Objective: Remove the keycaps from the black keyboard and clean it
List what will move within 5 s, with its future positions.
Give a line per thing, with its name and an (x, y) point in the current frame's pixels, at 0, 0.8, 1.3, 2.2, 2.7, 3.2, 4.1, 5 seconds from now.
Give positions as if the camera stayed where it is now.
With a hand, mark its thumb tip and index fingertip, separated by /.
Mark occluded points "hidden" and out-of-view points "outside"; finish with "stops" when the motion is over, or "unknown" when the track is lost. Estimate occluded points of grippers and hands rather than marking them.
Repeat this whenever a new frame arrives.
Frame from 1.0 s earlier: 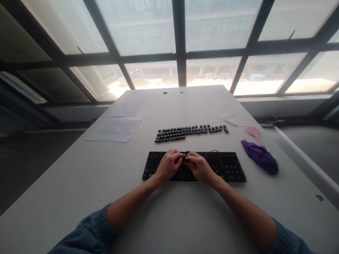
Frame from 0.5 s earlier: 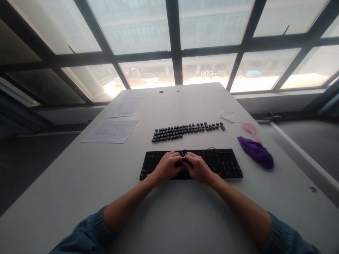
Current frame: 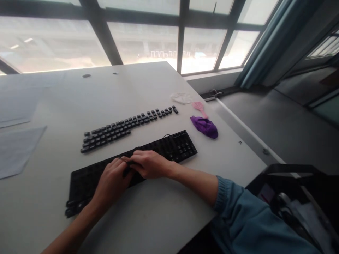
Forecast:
black keycap puller with wire prongs: (128, 162) (130, 162) (135, 157) (137, 150) (141, 145) (140, 146) (139, 144) (136, 161)
black keycap: hidden hidden hidden (134, 158) (121, 152) (132, 130) (130, 132) (130, 132)
left hand: (131, 169)/(132, 166) (132, 168)/(131, 168) (139, 170)/(135, 167) (133, 167)/(131, 158) (120, 154)/(120, 151) (132, 128)/(131, 128) (121, 147)/(123, 148) (132, 162)/(135, 164)
right hand: (130, 166)/(132, 167) (130, 166)/(129, 168) (134, 163)/(137, 167) (134, 156)/(134, 159) (136, 151)/(137, 155) (136, 151)/(137, 156) (136, 148)/(131, 150) (136, 164)/(137, 169)

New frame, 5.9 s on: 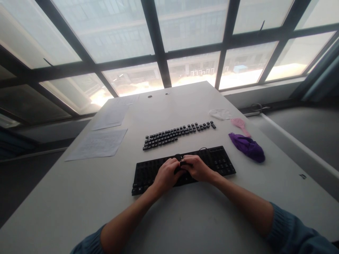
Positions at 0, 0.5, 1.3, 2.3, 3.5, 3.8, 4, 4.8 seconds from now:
black keycap puller with wire prongs: (183, 163) (184, 159) (184, 156) (183, 157) (184, 155) (185, 155) (185, 154) (185, 162)
black keycap: hidden hidden (180, 160) (179, 162) (179, 137) stops
left hand: (183, 171)/(183, 169) (183, 167)/(182, 167) (180, 168)/(182, 164) (180, 167)/(181, 164) (180, 138)/(181, 136) (177, 136)/(177, 132) (173, 143)/(174, 143) (179, 164)/(182, 165)
right hand: (182, 166)/(182, 171) (182, 163)/(181, 166) (183, 160)/(183, 163) (182, 161)/(182, 165) (182, 159)/(183, 163) (182, 159)/(183, 163) (183, 159)/(181, 160) (184, 165)/(184, 169)

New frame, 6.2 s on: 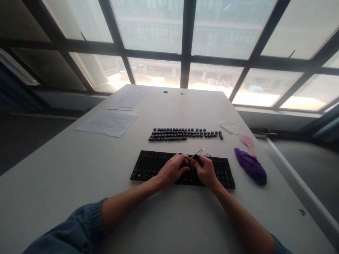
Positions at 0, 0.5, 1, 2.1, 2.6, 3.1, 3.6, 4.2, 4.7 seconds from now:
black keycap puller with wire prongs: (196, 157) (198, 154) (198, 154) (198, 154) (210, 150) stops
black keycap: (189, 162) (190, 163) (190, 138) stops
left hand: (188, 168)/(189, 162) (189, 166)/(190, 164) (190, 139)/(190, 137) (188, 134)/(187, 133) (195, 176)/(196, 168) (195, 174)/(194, 170) (192, 171)/(194, 170) (191, 170)/(194, 170) (195, 172)/(196, 170)
right hand: (192, 160)/(190, 162) (194, 157)/(192, 158) (195, 157)/(193, 160) (195, 156)/(192, 159) (207, 150)/(204, 152) (203, 151)/(201, 153) stops

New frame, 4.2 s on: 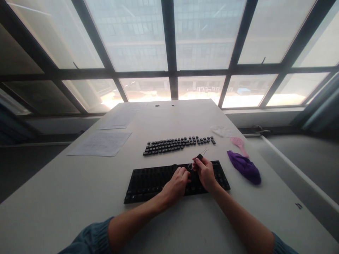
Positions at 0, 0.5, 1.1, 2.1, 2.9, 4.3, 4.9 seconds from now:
black keycap puller with wire prongs: (200, 157) (200, 157) (200, 157) (203, 157) (202, 156) (218, 163) (207, 168)
black keyboard: (177, 181) (177, 181) (177, 181) (177, 181) (177, 181) (172, 181) (166, 181)
black keycap: hidden hidden (192, 178) (187, 148) stops
left hand: (188, 180)/(190, 179) (191, 182)/(192, 179) (194, 184)/(195, 180) (186, 150)/(187, 147) (189, 147)/(189, 146) (191, 179)/(193, 173) (194, 173)/(197, 174)
right hand: (196, 159)/(194, 160) (196, 158)/(194, 160) (196, 159)/(194, 161) (199, 157)/(197, 159) (199, 157)/(196, 159) (212, 167)/(209, 167) (204, 172)/(201, 174)

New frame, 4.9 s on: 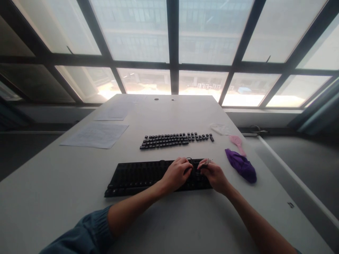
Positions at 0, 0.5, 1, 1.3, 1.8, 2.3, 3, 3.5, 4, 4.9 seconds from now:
black keycap puller with wire prongs: (205, 165) (201, 169) (199, 171) (202, 169) (207, 168) (209, 166) (214, 160) (218, 158) (217, 158) (203, 170)
black keycap: hidden hidden hidden hidden hidden (201, 172) (202, 166) (193, 143) stops
left hand: (191, 170)/(194, 170) (190, 172)/(194, 172) (193, 175)/(194, 173) (199, 181)/(198, 175) (199, 176)/(199, 172) (200, 178)/(202, 173) (201, 167)/(202, 164) (194, 144)/(193, 144) (194, 143)/(193, 141) (197, 175)/(201, 174)
right hand: (202, 169)/(198, 170) (199, 170)/(195, 173) (198, 173)/(195, 175) (200, 171)/(197, 173) (202, 171)/(200, 172) (204, 169)/(202, 170) (210, 161)/(206, 164) (214, 158)/(211, 161) (213, 160)/(209, 161) (202, 172)/(202, 178)

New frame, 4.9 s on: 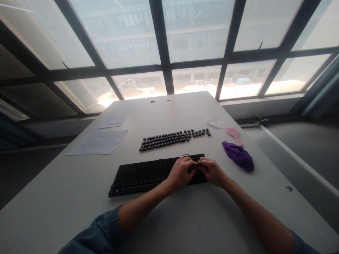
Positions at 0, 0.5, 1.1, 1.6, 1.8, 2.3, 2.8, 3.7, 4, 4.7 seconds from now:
black keycap puller with wire prongs: (199, 164) (202, 160) (204, 155) (209, 153) (209, 153) (210, 153) (206, 155) (206, 161) (207, 157) (211, 153)
black keycap: hidden hidden (199, 163) (194, 156) (191, 140) stops
left hand: (194, 169)/(197, 168) (199, 171)/(198, 169) (198, 168)/(198, 165) (194, 158)/(194, 156) (191, 141)/(191, 140) (192, 139)/(192, 140) (194, 141)/(195, 142) (203, 169)/(203, 168) (203, 167)/(203, 165) (206, 167)/(207, 164)
right hand: (198, 166)/(198, 172) (200, 164)/(198, 166) (202, 159)/(199, 160) (206, 154)/(203, 156) (205, 154)/(203, 156) (207, 154)/(204, 155) (204, 158)/(201, 159) (204, 163)/(202, 166) (205, 160)/(203, 162) (208, 155)/(207, 160)

